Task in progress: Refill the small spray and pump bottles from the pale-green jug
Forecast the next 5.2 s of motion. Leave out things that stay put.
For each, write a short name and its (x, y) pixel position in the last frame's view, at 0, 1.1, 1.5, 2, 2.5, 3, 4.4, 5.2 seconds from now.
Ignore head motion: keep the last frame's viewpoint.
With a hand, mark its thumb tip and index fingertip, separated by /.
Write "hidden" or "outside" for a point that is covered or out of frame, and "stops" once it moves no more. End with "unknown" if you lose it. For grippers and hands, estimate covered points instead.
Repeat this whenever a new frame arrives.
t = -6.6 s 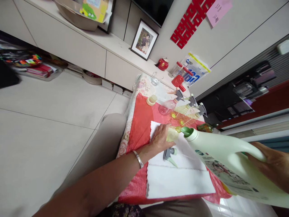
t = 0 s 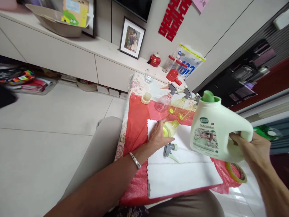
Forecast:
pale-green detergent jug: (217, 131) (200, 119) stops
clear yellow spray bottle: (169, 129) (169, 130) (167, 129) (171, 133) (177, 147) stops
grey and green trigger spray head: (169, 150) (169, 150) (169, 150) (203, 151) (266, 153) (219, 140) (186, 135) (187, 135)
left hand: (172, 139)/(167, 120) (166, 121)/(168, 120) (172, 137)/(166, 119) (176, 141)/(171, 123) (179, 160)/(180, 136) (180, 161)/(181, 136) (184, 141)/(181, 132) (182, 137)/(180, 133)
right hand: (230, 134)/(234, 135) (205, 141)/(205, 135) (177, 151)/(173, 148) (203, 156)/(201, 149) (242, 149)/(244, 142) (211, 144)/(213, 135) (184, 140)/(182, 136) (190, 141)/(184, 136)

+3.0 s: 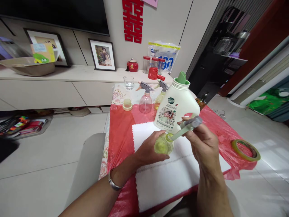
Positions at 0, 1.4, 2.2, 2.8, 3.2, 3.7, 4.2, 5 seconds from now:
grey and green trigger spray head: (190, 125) (163, 130) (164, 129) (163, 129) (164, 128) (164, 128) (164, 127) (165, 126)
left hand: (169, 159)/(167, 132) (162, 137)/(161, 127) (161, 133)/(162, 129) (163, 135)/(164, 127) (162, 134)/(165, 127) (162, 133)/(165, 126) (161, 135)/(162, 129) (162, 136)/(161, 130)
right hand: (186, 131)/(186, 120) (162, 136)/(162, 131) (167, 135)/(163, 131) (163, 137)/(164, 129) (162, 138)/(163, 129) (165, 137)/(162, 130) (161, 137)/(164, 131) (163, 137)/(164, 130)

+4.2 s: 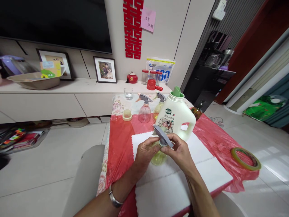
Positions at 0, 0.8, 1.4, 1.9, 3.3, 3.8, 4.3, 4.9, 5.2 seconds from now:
left hand: (160, 145)/(161, 139) (161, 146)/(160, 140) (164, 150)/(160, 140) (164, 148)/(161, 140) (162, 144)/(163, 138) (166, 147)/(165, 140) (162, 145)/(167, 138) (167, 145)/(166, 137) (165, 144)/(166, 138)
right hand: (160, 147)/(163, 141) (162, 147)/(163, 140) (164, 146)/(162, 140) (163, 147)/(162, 140) (158, 157)/(159, 143) stops

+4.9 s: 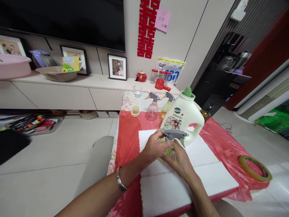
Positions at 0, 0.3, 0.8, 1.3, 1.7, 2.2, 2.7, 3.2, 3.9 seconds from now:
right hand: (161, 152)/(165, 143) (162, 152)/(165, 141) (161, 153)/(165, 135) (161, 152)/(165, 148) (162, 153)/(165, 140) (162, 153)/(165, 141) (161, 153)/(165, 140) (162, 153)/(165, 139) (161, 152)/(166, 142)

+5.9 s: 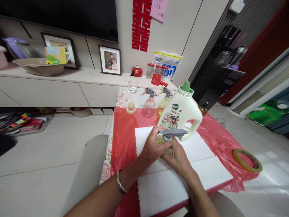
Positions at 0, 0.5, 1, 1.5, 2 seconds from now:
left hand: (171, 142)/(167, 131) (170, 142)/(167, 131) (170, 141)/(167, 135) (168, 142)/(166, 134) (159, 133)/(161, 131)

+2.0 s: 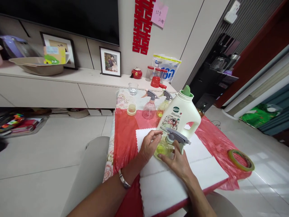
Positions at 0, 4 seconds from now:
left hand: (161, 135)/(162, 133) (166, 145)/(167, 141)

